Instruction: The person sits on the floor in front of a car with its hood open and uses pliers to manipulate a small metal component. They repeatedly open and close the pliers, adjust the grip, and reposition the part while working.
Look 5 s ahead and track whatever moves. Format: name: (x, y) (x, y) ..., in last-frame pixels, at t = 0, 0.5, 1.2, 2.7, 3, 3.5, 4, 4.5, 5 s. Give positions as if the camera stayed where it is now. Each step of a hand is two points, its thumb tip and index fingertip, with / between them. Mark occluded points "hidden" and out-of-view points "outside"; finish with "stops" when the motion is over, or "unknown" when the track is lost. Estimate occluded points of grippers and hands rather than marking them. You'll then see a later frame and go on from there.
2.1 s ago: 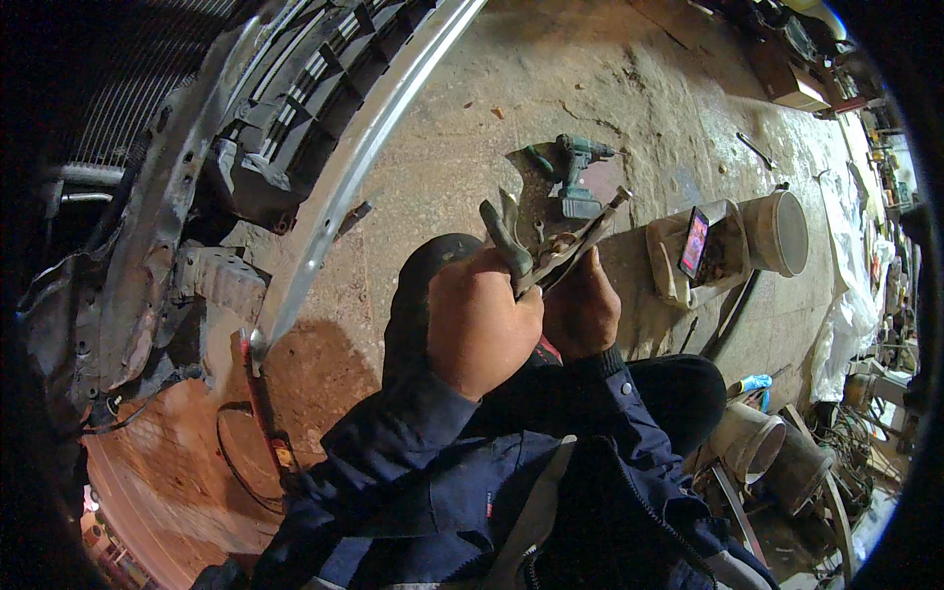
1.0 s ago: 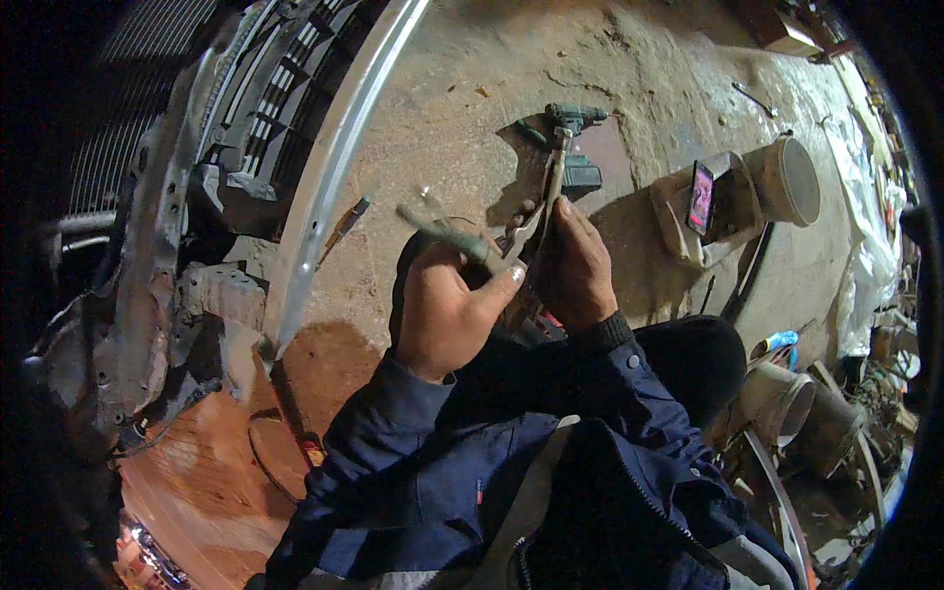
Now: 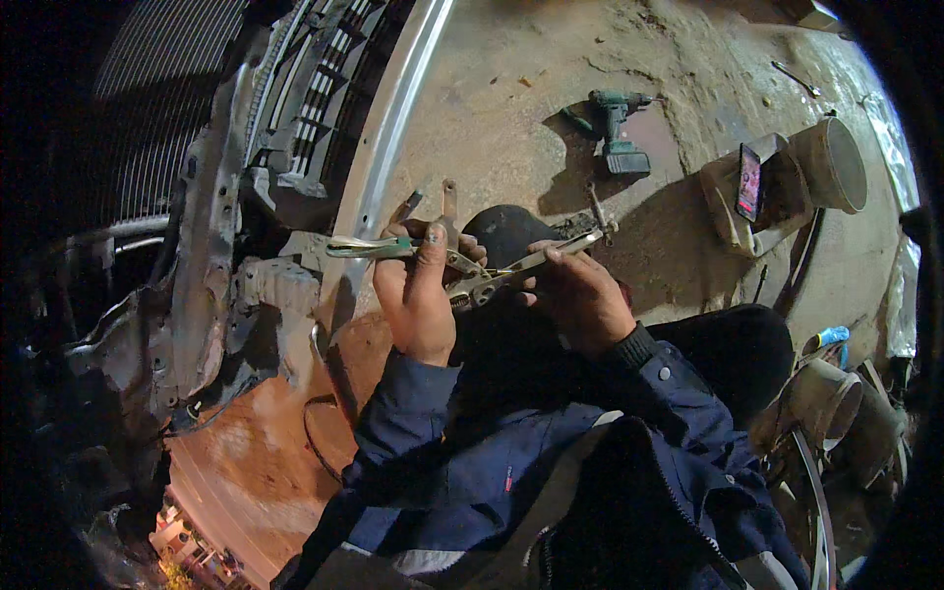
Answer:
green-handled locking pliers: (472, 273) (469, 289) (472, 288) (476, 301) (489, 308) (487, 307) stops
left hand: (436, 229)/(442, 229) (447, 270)/(441, 264) (453, 273)/(456, 269) (453, 291)/(454, 282) (464, 304)/(464, 296) (468, 300)/(466, 289) (464, 294)/(463, 285) stops
right hand: (551, 253)/(535, 249) (544, 294)/(540, 281) (502, 300)/(499, 288) (558, 256)/(551, 250) (572, 261)/(570, 249) (559, 283)/(553, 271) (555, 286)/(551, 275) (559, 288)/(557, 280) (552, 299)/(552, 286)

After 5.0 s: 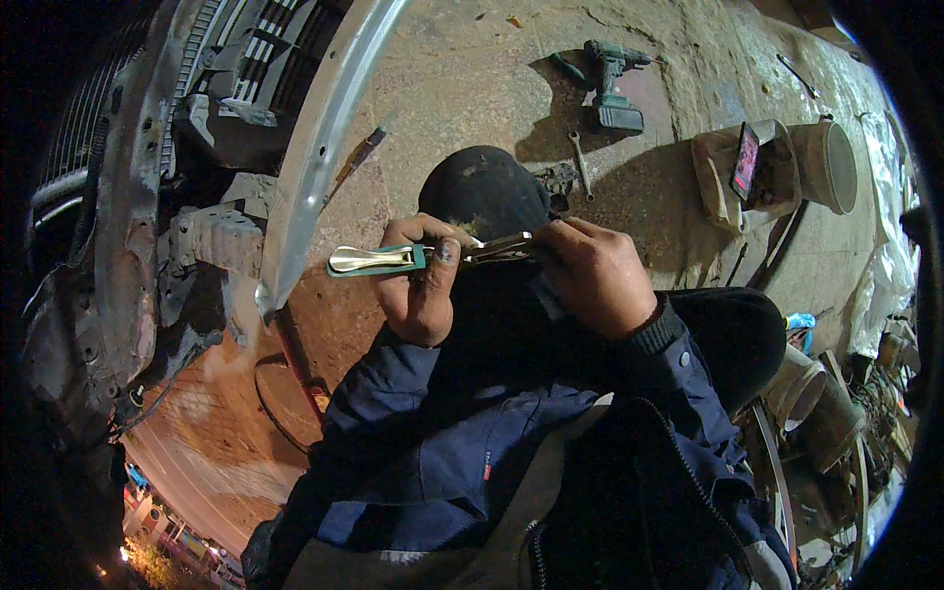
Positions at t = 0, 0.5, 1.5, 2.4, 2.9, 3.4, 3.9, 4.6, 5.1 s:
green-handled locking pliers: (466, 254) (453, 235) (460, 218) (480, 252) (480, 250) (480, 251) (481, 246) (491, 266) (492, 270)
left hand: (450, 241)/(446, 232) (436, 213)/(438, 207) (445, 180)/(452, 177) (461, 230)/(460, 215) (465, 229)/(463, 214) (463, 228)/(464, 215) (465, 218)/(465, 211) (472, 252)/(470, 238) (477, 259)/(472, 246)
right hand: (542, 256)/(543, 242) (500, 256)/(501, 243) (513, 249)/(504, 233) (569, 275)/(570, 260) (564, 276)/(564, 264) (569, 275)/(568, 263) (560, 267)/(560, 253) (579, 279)/(585, 267) (576, 285)/(577, 270)

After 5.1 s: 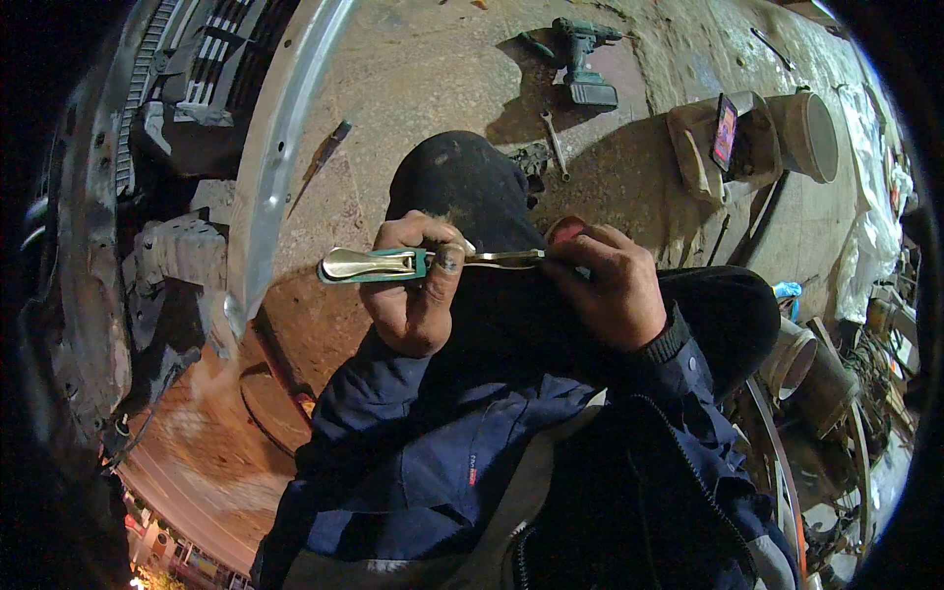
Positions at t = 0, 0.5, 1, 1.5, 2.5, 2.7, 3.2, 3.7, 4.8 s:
green-handled locking pliers: (469, 258) (472, 258) (472, 253) (446, 224) (478, 233) (469, 244) (465, 237) (463, 206) (461, 193)
left hand: (452, 248)/(446, 234) (456, 246)/(450, 230) (453, 238)/(450, 225) (422, 188)/(432, 183) (474, 195)/(483, 183) (465, 201)/(488, 183) (458, 188)/(474, 156) (449, 180)/(464, 139) (450, 234)/(451, 200)
right hand: (560, 268)/(560, 252) (558, 272)/(559, 260) (549, 271)/(551, 255) (512, 256)/(513, 237) (485, 246)/(490, 221) (483, 267)/(493, 243) (497, 272)/(499, 244) (466, 257)/(482, 234) (463, 229)/(474, 208)

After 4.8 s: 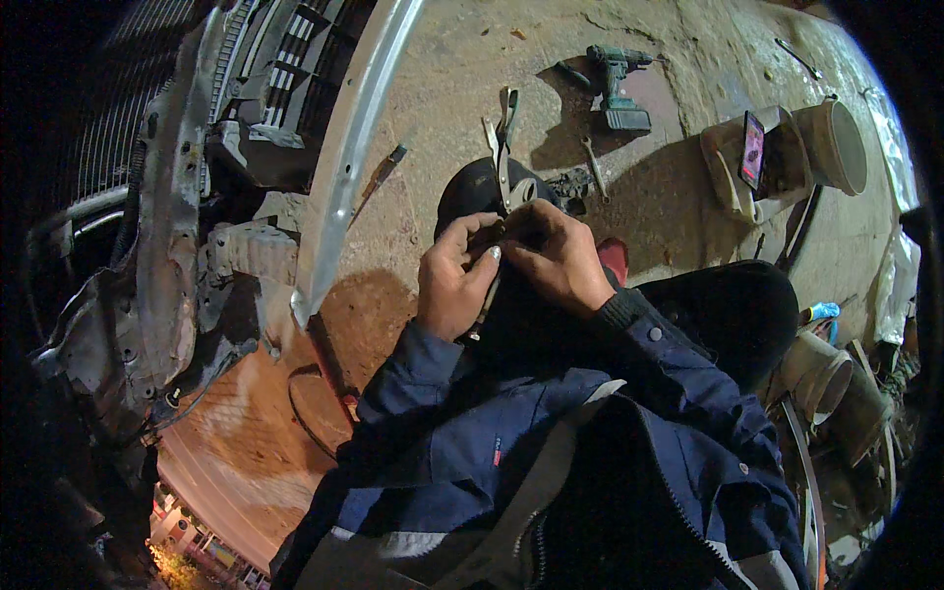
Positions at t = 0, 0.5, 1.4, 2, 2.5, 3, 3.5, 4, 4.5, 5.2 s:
green-handled locking pliers: (504, 214) (511, 207) (532, 211) (528, 213) (531, 214) (550, 219) (578, 228) (582, 232) (577, 230) (562, 218)
left hand: (495, 250)/(495, 220) (498, 246)/(498, 229) (506, 246)/(494, 221) (502, 249)/(496, 239) (511, 239)/(507, 235) (536, 242)/(532, 234) (563, 237)/(557, 228) (562, 247)/(561, 237) (555, 245)/(552, 237) (540, 236)/(537, 229)
right hand: (506, 246)/(516, 227) (522, 221)/(530, 208) (534, 165)/(524, 181) (530, 173)/(520, 182) (539, 172)/(530, 192) (556, 196)/(534, 185) (599, 214)/(594, 182) (604, 226)/(603, 185) (592, 234)/(588, 183) (577, 232)/(568, 198)

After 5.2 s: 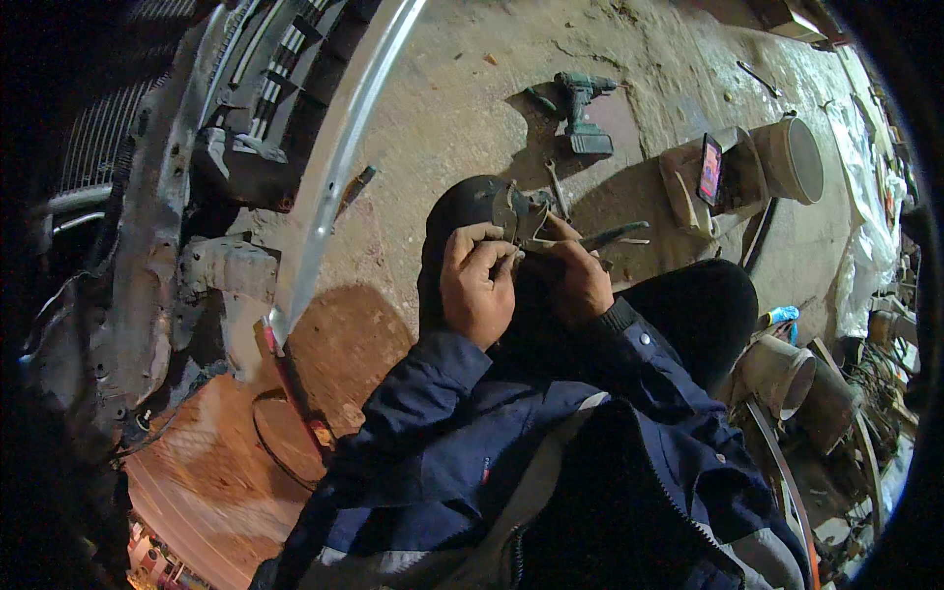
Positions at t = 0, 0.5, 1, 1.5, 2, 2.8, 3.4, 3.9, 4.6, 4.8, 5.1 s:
green-handled locking pliers: (531, 239) (531, 212) (526, 211) (510, 218) (491, 230) (476, 250) (481, 260) (478, 259) (482, 250) (479, 243) (484, 242)
left hand: (511, 256)/(509, 249) (511, 231)/(510, 223) (510, 226)/(510, 214) (493, 220)/(485, 218) (471, 234)/(462, 228) (452, 246)/(444, 248) (459, 260)/(453, 259) (460, 259)/(447, 234) (456, 247)/(452, 228) (456, 241)/(451, 219) (465, 241)/(456, 214)
right hand: (545, 252)/(535, 219) (550, 221)/(532, 193) (554, 217)/(528, 187) (528, 231)/(514, 198) (506, 238)/(495, 208) (485, 258)/(474, 242) (492, 263)/(474, 257) (498, 259)/(481, 256) (486, 263)/(482, 253) (476, 271)/(479, 255) (483, 266)/(486, 250)

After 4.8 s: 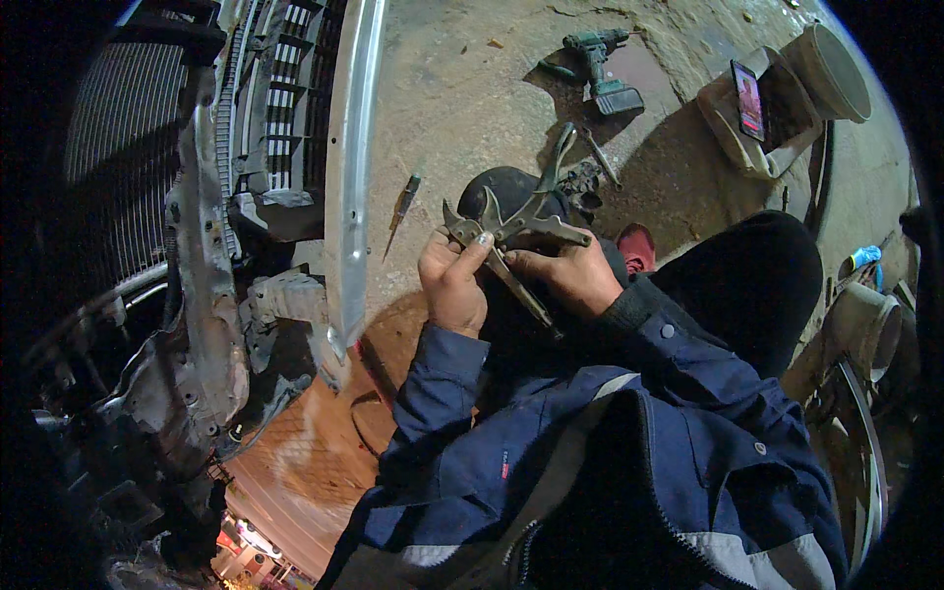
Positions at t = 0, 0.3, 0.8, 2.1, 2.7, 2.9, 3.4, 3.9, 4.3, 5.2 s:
green-handled locking pliers: (510, 233) (514, 231) (514, 230) (517, 226) (521, 248) (522, 251) (539, 256) (553, 248) (577, 212) (694, 141)
left hand: (485, 237)/(478, 216) (492, 235)/(481, 210) (493, 234)/(484, 213) (495, 235)/(483, 221) (506, 257)/(482, 241) (512, 259)/(488, 242) (532, 268)/(509, 254) (550, 269)/(520, 235) (568, 236)/(554, 207) (716, 171)/(659, 142)
right hand: (513, 261)/(516, 244) (517, 256)/(520, 238) (514, 251)/(512, 243) (525, 255)/(527, 240) (540, 268)/(543, 258) (545, 273)/(549, 264) (554, 266)/(554, 258) (558, 256)/(569, 250) (576, 228)/(595, 224) (698, 181)/(683, 198)

